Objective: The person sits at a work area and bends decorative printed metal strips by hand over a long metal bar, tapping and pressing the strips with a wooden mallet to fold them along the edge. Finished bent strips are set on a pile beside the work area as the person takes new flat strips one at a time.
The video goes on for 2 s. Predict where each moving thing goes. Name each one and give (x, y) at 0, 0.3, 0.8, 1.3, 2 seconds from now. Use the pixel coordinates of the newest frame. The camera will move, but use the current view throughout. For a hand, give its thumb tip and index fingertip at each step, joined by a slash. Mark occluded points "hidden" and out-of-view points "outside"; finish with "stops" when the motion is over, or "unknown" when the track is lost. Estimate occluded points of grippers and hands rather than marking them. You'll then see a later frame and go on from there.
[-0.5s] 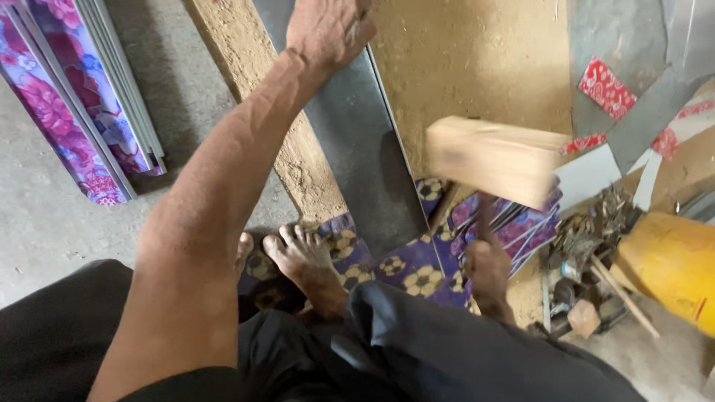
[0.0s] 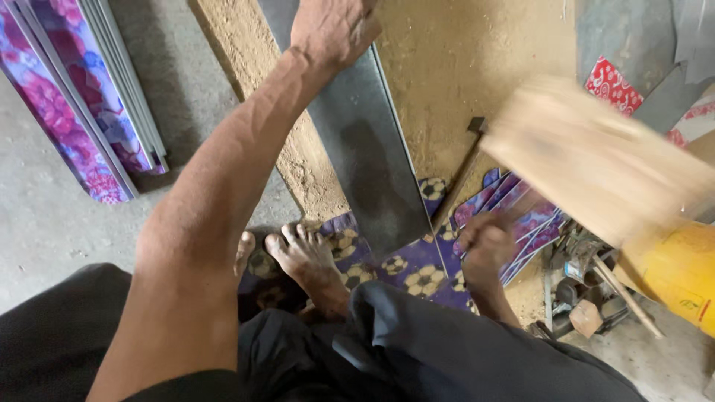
wooden mallet: (581, 168) (586, 122) (473, 76) (478, 82) (608, 92)
right hand: (494, 225)/(474, 222) (488, 198)/(474, 198) (458, 176)/(454, 176) (420, 174)/(422, 169) (492, 173)/(474, 164)

